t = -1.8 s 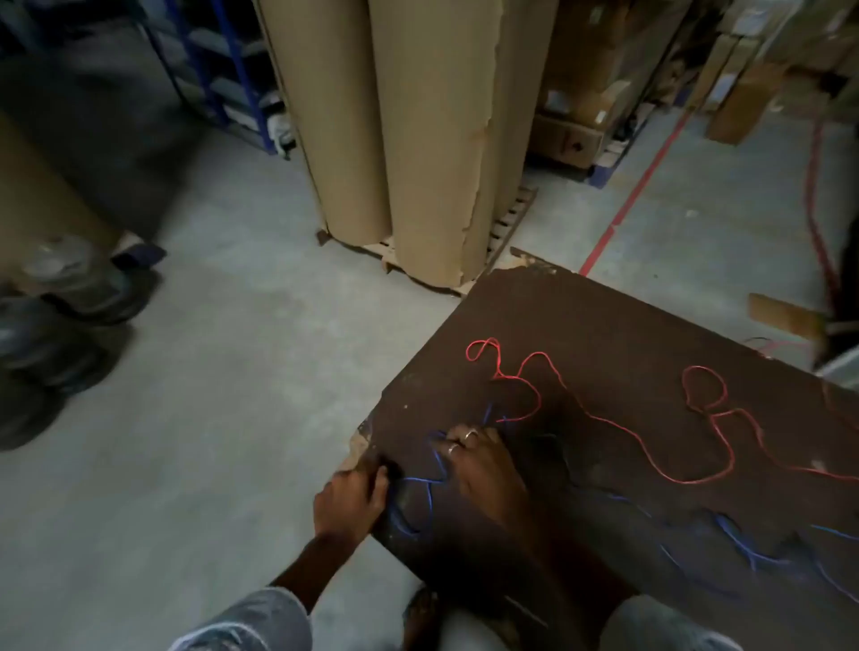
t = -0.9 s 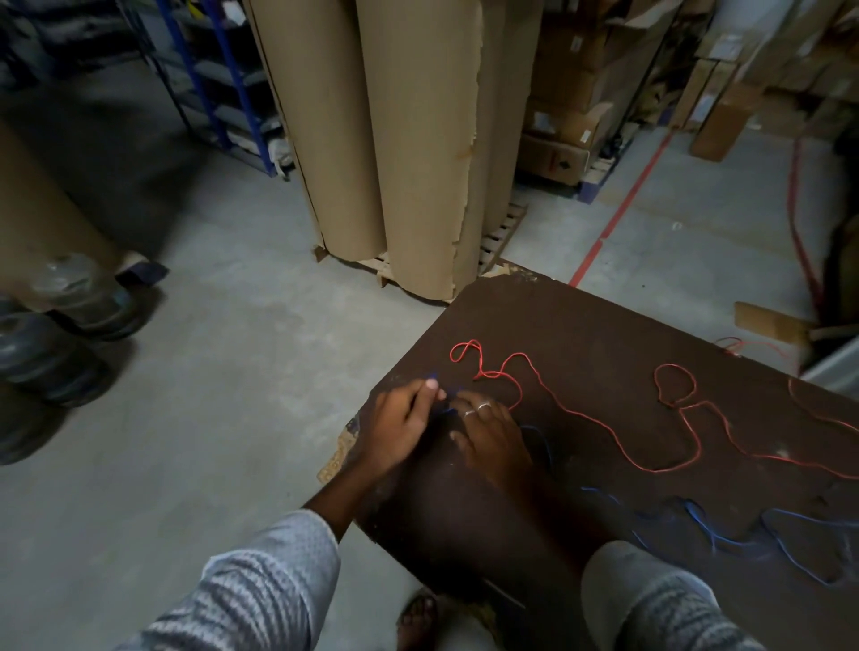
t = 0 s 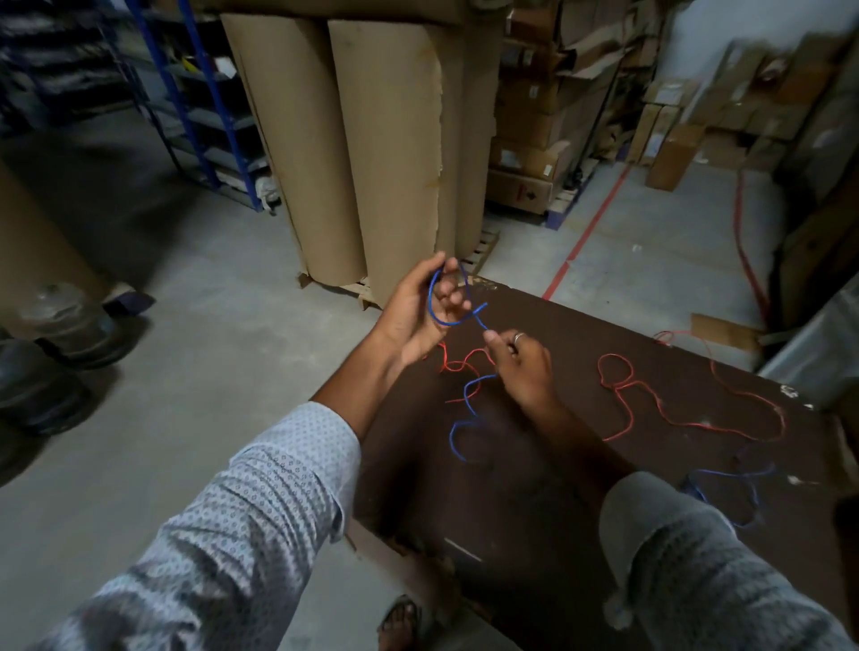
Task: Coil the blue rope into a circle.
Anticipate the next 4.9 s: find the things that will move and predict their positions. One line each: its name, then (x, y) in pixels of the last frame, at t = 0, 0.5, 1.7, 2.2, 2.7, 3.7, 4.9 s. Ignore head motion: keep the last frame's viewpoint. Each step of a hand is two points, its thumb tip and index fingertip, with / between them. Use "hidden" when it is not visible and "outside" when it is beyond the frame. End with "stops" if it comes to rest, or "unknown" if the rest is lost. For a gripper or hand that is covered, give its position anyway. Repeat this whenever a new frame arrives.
blue rope: (463, 319) (587, 281) (702, 251) (700, 201) (598, 245) (633, 198) (601, 197)
left hand: (445, 254)/(458, 271) (596, 231)/(620, 213) (658, 243)/(669, 273) (688, 179)/(707, 202) (578, 164)/(605, 173) (623, 172)/(660, 157) (558, 153)/(609, 162)
right hand: (490, 332)/(492, 355) (604, 302)/(593, 330) (751, 248)/(741, 265) (709, 259)/(684, 282) (653, 321)/(641, 328) (638, 297)/(638, 345) (646, 310)/(636, 341)

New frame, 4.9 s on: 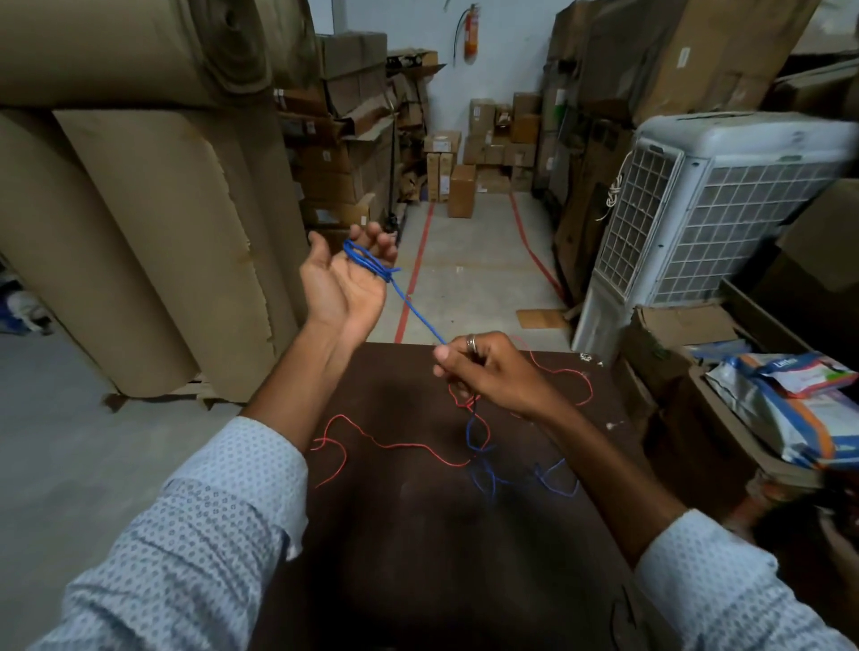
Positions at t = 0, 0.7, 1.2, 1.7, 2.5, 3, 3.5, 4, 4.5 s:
blue rope: (369, 262) (432, 313) (377, 245) (417, 299) (390, 267) (435, 303) (467, 301) (447, 286) (453, 315)
left hand: (320, 229)/(364, 230) (404, 266)/(453, 320) (316, 192)/(371, 196) (401, 267)/(429, 304) (340, 229)/(402, 239) (421, 267)/(441, 296) (443, 252)/(486, 316) (431, 258)/(464, 268) (455, 298)/(471, 314)
right hand: (440, 349)/(442, 377) (458, 252)/(466, 252) (434, 326)/(432, 356) (456, 296)/(467, 309) (433, 346)/(422, 366) (465, 301)/(450, 316) (491, 283)/(492, 287) (455, 350)/(451, 374) (487, 320)/(487, 345)

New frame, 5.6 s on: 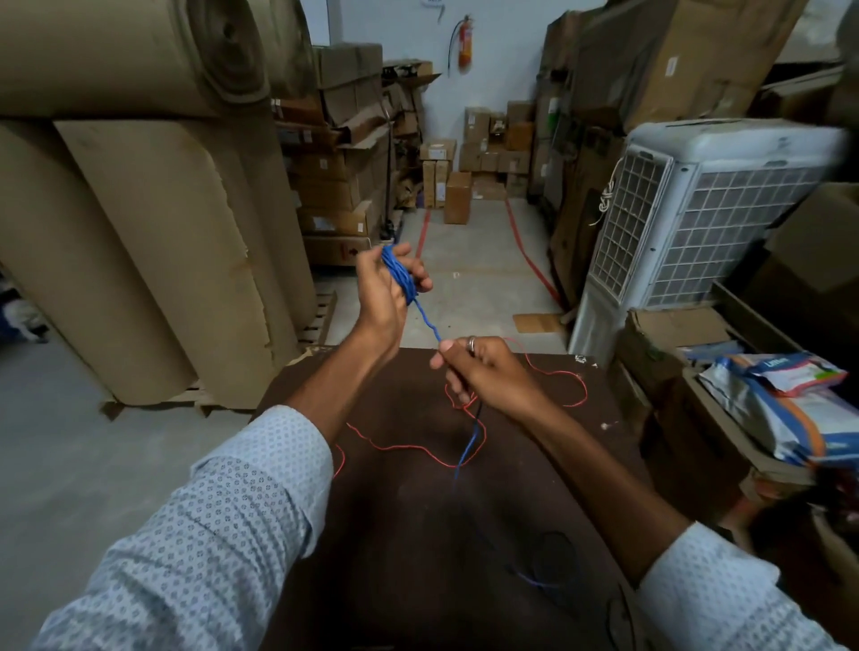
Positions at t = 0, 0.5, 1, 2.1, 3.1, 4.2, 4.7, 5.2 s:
blue rope: (400, 274) (441, 303) (447, 269) (425, 300) (442, 308) (412, 321) (435, 325) (455, 353)
left hand: (380, 250)/(413, 255) (433, 275)/(461, 298) (407, 241)/(463, 284) (404, 262)/(439, 314) (442, 305)/(459, 334) (393, 288)/(429, 305) (416, 297)/(448, 342) (456, 315)/(452, 355)
right hand: (443, 341)/(433, 367) (476, 281)/(478, 303) (485, 277)/(481, 289) (495, 291)/(490, 294) (473, 328)/(483, 334) (439, 350)/(460, 368) (477, 288)/(480, 301) (489, 294)/(487, 302)

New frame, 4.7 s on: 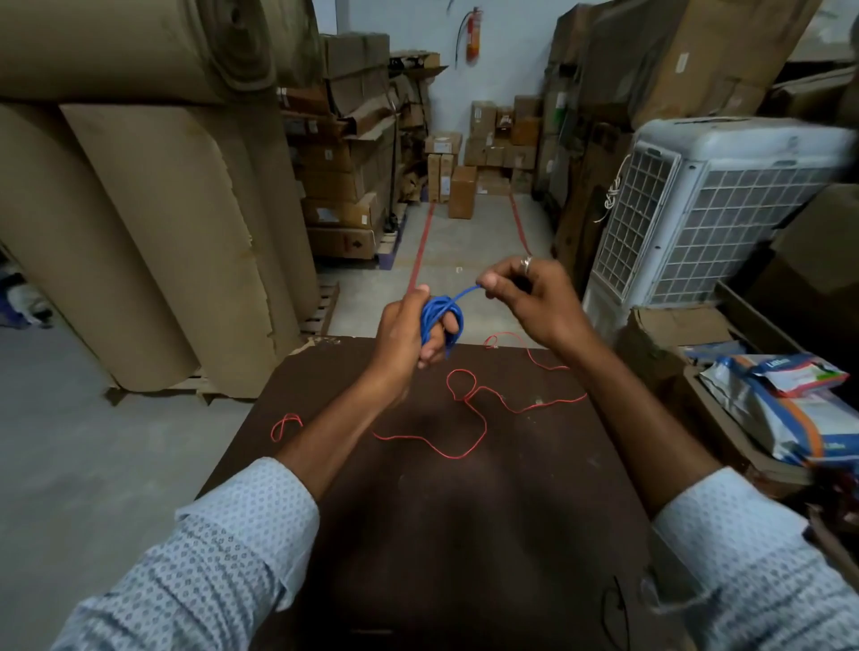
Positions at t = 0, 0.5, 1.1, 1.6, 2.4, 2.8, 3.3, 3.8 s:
blue rope: (440, 314) (460, 342) (425, 311) (432, 320) (437, 312) (429, 323) (444, 340) (443, 344)
left hand: (422, 286)/(453, 331) (462, 304)/(456, 344) (413, 292)/(445, 305) (407, 286)/(447, 295) (414, 291)/(455, 292) (407, 311)/(435, 313) (426, 313)/(446, 337) (427, 317)/(445, 339)
right hand: (483, 278)/(486, 292) (495, 284)/(492, 293) (471, 346)/(466, 339) (456, 360)/(452, 348) (462, 352)/(457, 323) (468, 384)/(444, 374) (535, 301)/(531, 322) (471, 348)/(469, 335)

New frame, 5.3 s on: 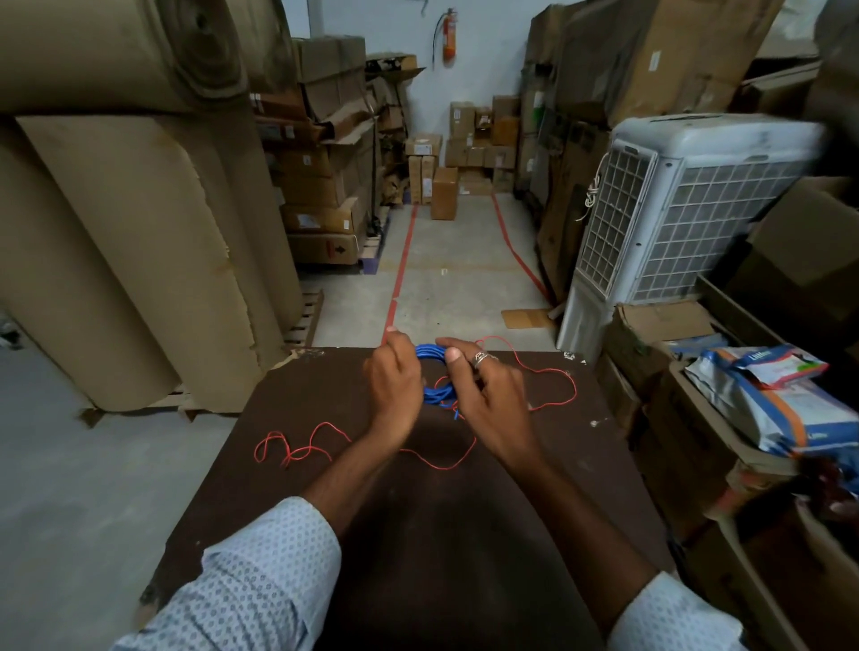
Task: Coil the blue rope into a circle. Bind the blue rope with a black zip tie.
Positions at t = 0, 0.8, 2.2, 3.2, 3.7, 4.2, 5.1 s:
blue rope: (434, 373) (446, 375) (525, 445) (559, 528) (543, 519) (505, 487) (441, 447)
black zip tie: hidden hidden (618, 615) (612, 600) (610, 549) (587, 490) (461, 425)
black zip tie: hidden hidden (609, 633) (609, 633) (603, 567) (540, 565) (540, 565)
left hand: (390, 322)/(412, 358) (419, 329)/(427, 374) (502, 438)/(489, 411) (533, 487)/(526, 513) (519, 478)/(513, 516) (477, 452)/(472, 485) (409, 414)/(416, 445)
right hand: (456, 349)/(441, 341) (467, 349)/(459, 339) (562, 415)/(546, 424) (623, 629)/(630, 620) (624, 563)/(614, 558) (595, 500)/(586, 495) (491, 459)/(477, 444)

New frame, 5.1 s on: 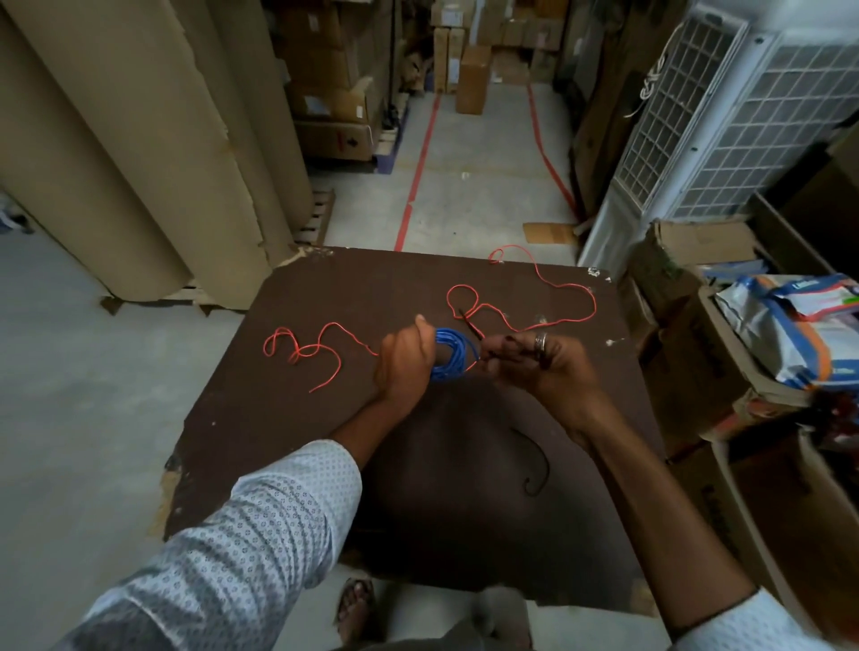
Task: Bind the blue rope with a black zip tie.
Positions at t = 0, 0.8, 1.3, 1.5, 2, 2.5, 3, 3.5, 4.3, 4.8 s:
blue rope: (450, 353) (441, 344) (438, 353) (438, 353) (438, 357) (440, 357) (444, 346) (444, 346) (448, 330) (450, 314)
black zip tie: (475, 329) (455, 332) (463, 337) (468, 339) (465, 349) (459, 316) (448, 307) (462, 314) (451, 282) (461, 266)
left hand: (418, 317)/(423, 349) (413, 303)/(422, 342) (413, 315)/(418, 350) (410, 317)/(420, 352) (424, 321)/(437, 345) (432, 318)/(434, 336) (437, 309)/(439, 313) (435, 308)/(436, 309) (440, 291)/(439, 288) (445, 278)/(443, 274)
right hand: (503, 368)/(490, 351) (456, 340)/(460, 339) (449, 350)/(441, 341) (448, 352)/(441, 337) (451, 347)/(445, 337) (461, 326)/(455, 324) (472, 306)/(467, 314) (469, 297)/(465, 287) (472, 291)/(470, 286) (472, 265)/(474, 264)

